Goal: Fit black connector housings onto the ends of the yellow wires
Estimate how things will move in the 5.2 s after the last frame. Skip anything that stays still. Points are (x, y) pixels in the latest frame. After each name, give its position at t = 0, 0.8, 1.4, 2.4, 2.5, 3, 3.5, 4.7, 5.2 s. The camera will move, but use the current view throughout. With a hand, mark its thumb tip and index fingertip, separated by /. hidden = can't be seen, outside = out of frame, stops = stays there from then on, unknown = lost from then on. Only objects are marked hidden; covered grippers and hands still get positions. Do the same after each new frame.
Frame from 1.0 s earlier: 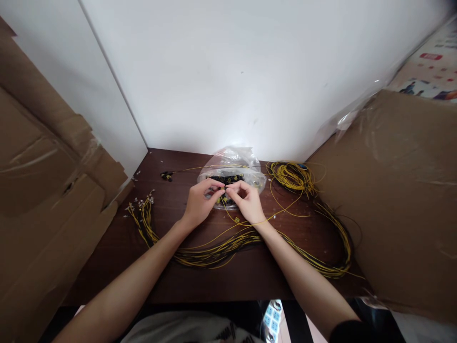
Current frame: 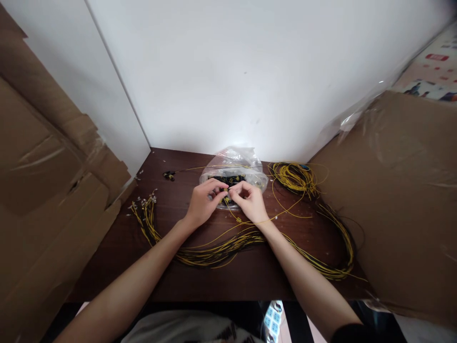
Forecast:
yellow wire: (276, 216) (276, 217) (277, 227) (276, 217) stops

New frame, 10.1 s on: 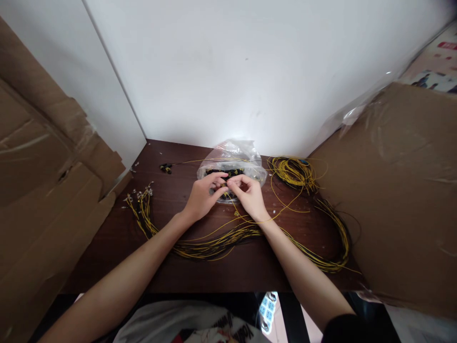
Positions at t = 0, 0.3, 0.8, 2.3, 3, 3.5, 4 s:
right hand: (229, 182)/(228, 183) (231, 181)/(230, 182) (230, 185)/(229, 187) (232, 192)/(229, 192) (235, 186)/(229, 187) stops

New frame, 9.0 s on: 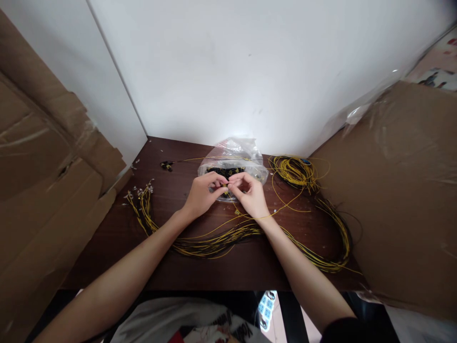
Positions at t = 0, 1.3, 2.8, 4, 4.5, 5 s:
yellow wire: (275, 212) (275, 212) (275, 211) (276, 217) (276, 210) (274, 193)
left hand: (227, 188)/(228, 185) (227, 189)/(229, 187) (229, 189)/(228, 182) (230, 187)/(230, 184) (230, 186)/(232, 182) (231, 187)/(235, 178)

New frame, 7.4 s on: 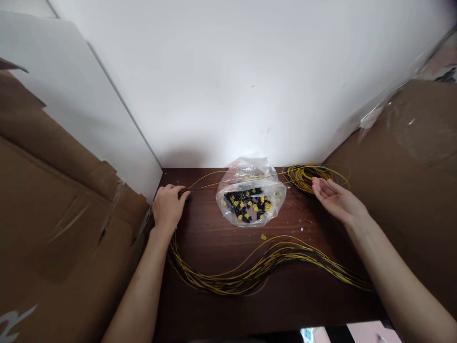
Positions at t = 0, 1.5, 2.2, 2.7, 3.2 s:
yellow wire: (246, 171) (245, 177) (247, 171) (309, 135) (289, 163)
yellow wire with black connector: (221, 183) (216, 186) (224, 176) (234, 169) (229, 174)
left hand: (188, 191)/(185, 189) (207, 189)/(209, 189) (200, 186)/(203, 194) (200, 185)/(203, 193) (196, 184)/(201, 189)
right hand: (325, 182)/(322, 177) (223, 184)/(215, 179) (237, 177)/(237, 185) unknown

